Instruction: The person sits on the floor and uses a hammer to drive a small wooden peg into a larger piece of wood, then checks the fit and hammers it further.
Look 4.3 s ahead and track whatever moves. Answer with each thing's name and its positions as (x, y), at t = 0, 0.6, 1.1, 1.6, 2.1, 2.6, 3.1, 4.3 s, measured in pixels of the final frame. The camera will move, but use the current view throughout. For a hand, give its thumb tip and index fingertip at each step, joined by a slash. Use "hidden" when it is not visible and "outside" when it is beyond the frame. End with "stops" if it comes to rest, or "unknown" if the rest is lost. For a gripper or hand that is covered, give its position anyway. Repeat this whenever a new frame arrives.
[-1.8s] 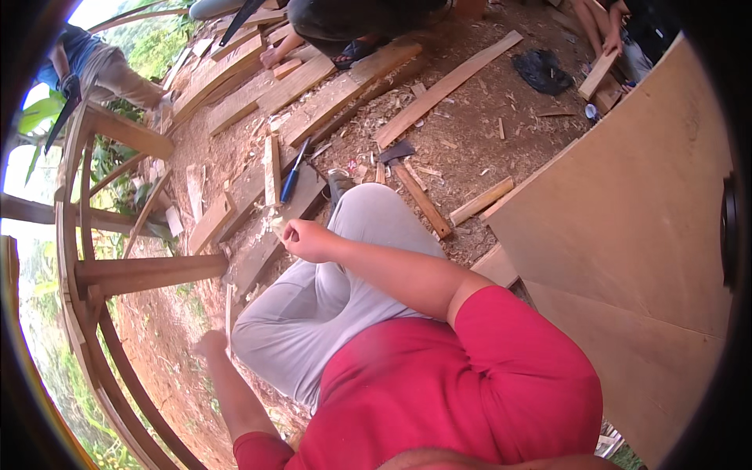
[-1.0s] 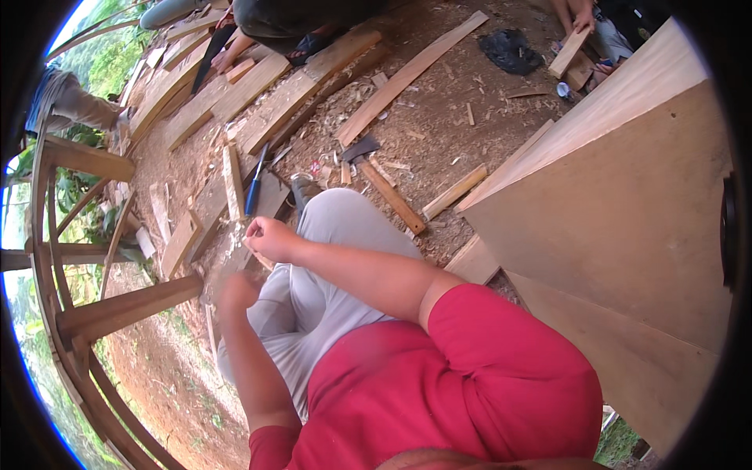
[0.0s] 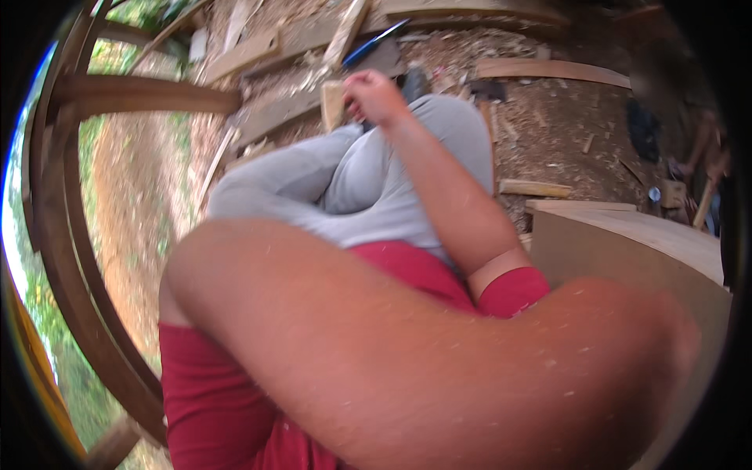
short pale tapered wooden peg: (333, 105) (309, 118) (322, 109) (298, 92) (311, 112) (317, 108) (301, 122) (273, 123)
left hand: (576, 374)/(578, 344) (293, 140)/(286, 138) (322, 135)/(319, 134) (300, 103)/(292, 110) (277, 111)/(306, 120) (312, 150)/(306, 134) (289, 132)/(273, 98) (234, 121)/(235, 101)
right hand: (342, 86)/(341, 83) (327, 92)/(325, 92) (337, 88)/(337, 89) (334, 89)/(334, 91) (315, 92)/(316, 95) (320, 94)/(321, 90) (309, 128)/(303, 110) (302, 142)/(296, 113)

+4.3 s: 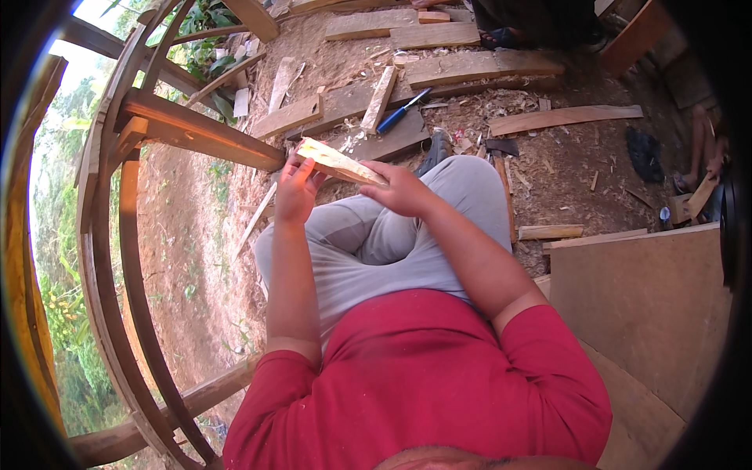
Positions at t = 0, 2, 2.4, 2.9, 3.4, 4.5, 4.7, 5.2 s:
short pale tapered wooden peg: (341, 166) (328, 153) (332, 158) stops
wooden-handled hatchet hammer: (504, 184) (504, 184) (504, 184) (504, 184) (485, 137) (294, 179) stops
left hand: (307, 157)/(309, 141) (327, 158)/(318, 144) (323, 158)/(318, 151) (329, 153)/(325, 147) stops
right hand: (365, 185)/(361, 160) (335, 167)/(334, 150) (472, 133)/(476, 113) (505, 202)/(515, 203) (502, 161)/(509, 152) (374, 190)/(366, 157) stops

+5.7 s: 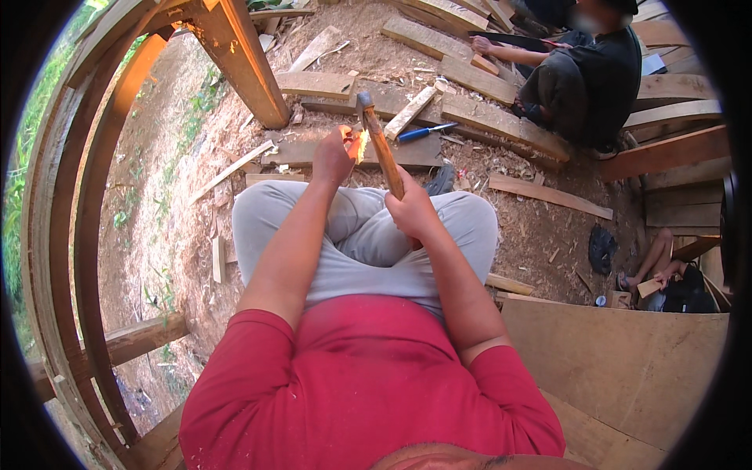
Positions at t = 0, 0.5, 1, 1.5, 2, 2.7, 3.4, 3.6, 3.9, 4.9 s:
wooden-handled hatchet hammer: (384, 156) (379, 154) (380, 151) (381, 154) (387, 156) (390, 161) (386, 161) (386, 150) (376, 146) (373, 145)
right hand: (390, 194)/(392, 163) (385, 195)/(388, 165) (383, 195)/(389, 161) (382, 195)/(388, 162) (380, 198)/(386, 169) (380, 202)/(385, 176) (378, 202)/(386, 179) (383, 189)/(396, 165) (386, 186)/(394, 146) (386, 185)/(390, 144)

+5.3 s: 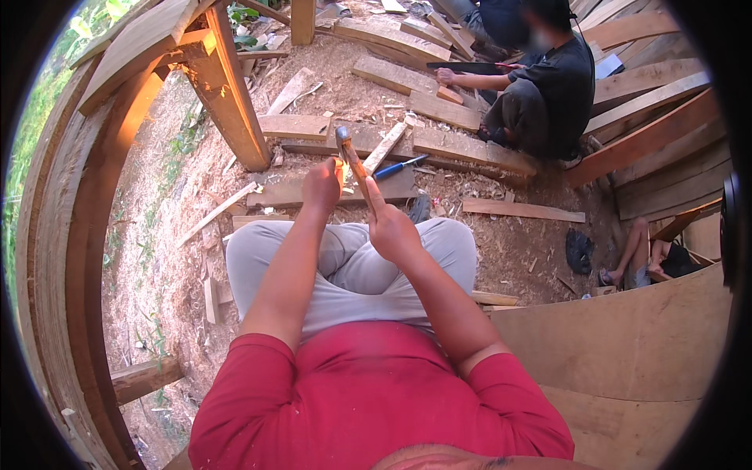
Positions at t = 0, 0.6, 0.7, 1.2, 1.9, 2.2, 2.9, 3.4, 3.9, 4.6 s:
left hand: (340, 166)/(338, 163) (338, 167)/(336, 164) (338, 168)/(336, 165) (341, 167)/(339, 162) (338, 164)/(338, 160) (333, 164)/(333, 164) (340, 156)/(338, 157) (329, 177)/(324, 158) (304, 203)/(296, 192) (316, 203)/(313, 189)

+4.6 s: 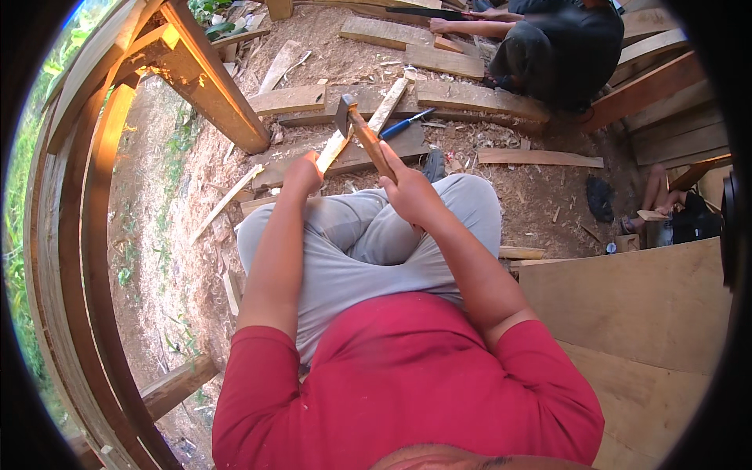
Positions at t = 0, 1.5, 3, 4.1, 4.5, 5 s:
short pale tapered wooden peg: (331, 152) (332, 154) (327, 140) (328, 147) (316, 126) (324, 127)
wooden-handled hatchet hammer: (372, 148) (363, 152) (354, 140) (351, 147) (347, 131) (351, 134)
left hand: (320, 174)/(314, 160) (336, 148)/(325, 151) (324, 135)/(322, 134) (325, 180)/(305, 159) (325, 179)/(307, 159) (349, 247)/(332, 218)
right hand: (385, 181)/(387, 142) (379, 193)/(381, 150) (370, 182)/(382, 172) (368, 180)/(379, 169) (363, 170)/(374, 160) (364, 169)/(377, 160)

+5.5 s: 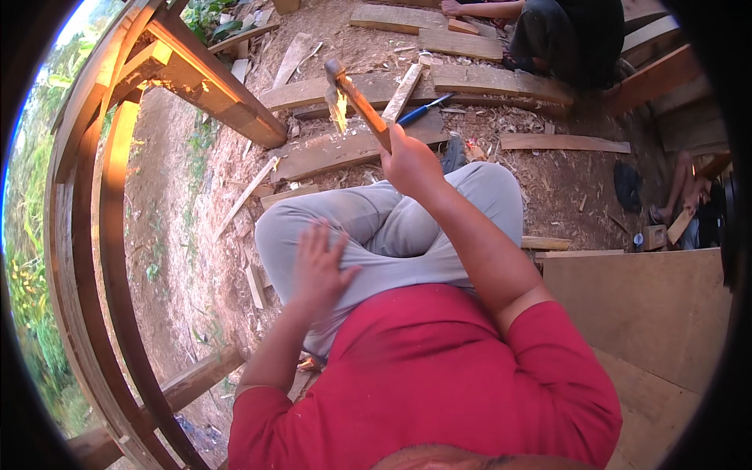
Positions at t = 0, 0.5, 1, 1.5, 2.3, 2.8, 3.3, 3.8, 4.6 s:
short pale tapered wooden peg: (338, 110) (341, 114) (355, 132) (360, 132) (347, 131) (349, 134) (345, 134) (338, 132) (340, 122)
wooden-handled hatchet hammer: (367, 112) (365, 112) (371, 132) (372, 125) (361, 118) (371, 141) (370, 141) (371, 137) (362, 128)
left hand: (355, 262)/(339, 230) (315, 215)/(297, 181) (349, 120)/(335, 104) (351, 118)/(345, 114) (337, 116)/(331, 113) (335, 116)/(329, 117) (341, 119)/(334, 114) (329, 114)/(323, 113) (327, 105)/(322, 104)
right hand: (383, 151)/(394, 143) (380, 145)/(389, 138) (385, 163)/(394, 158) (386, 151)/(391, 146) (374, 154)/(383, 147) (384, 170)/(394, 161) (383, 174)/(392, 166) (375, 159)/(383, 153) (376, 160)/(386, 149)

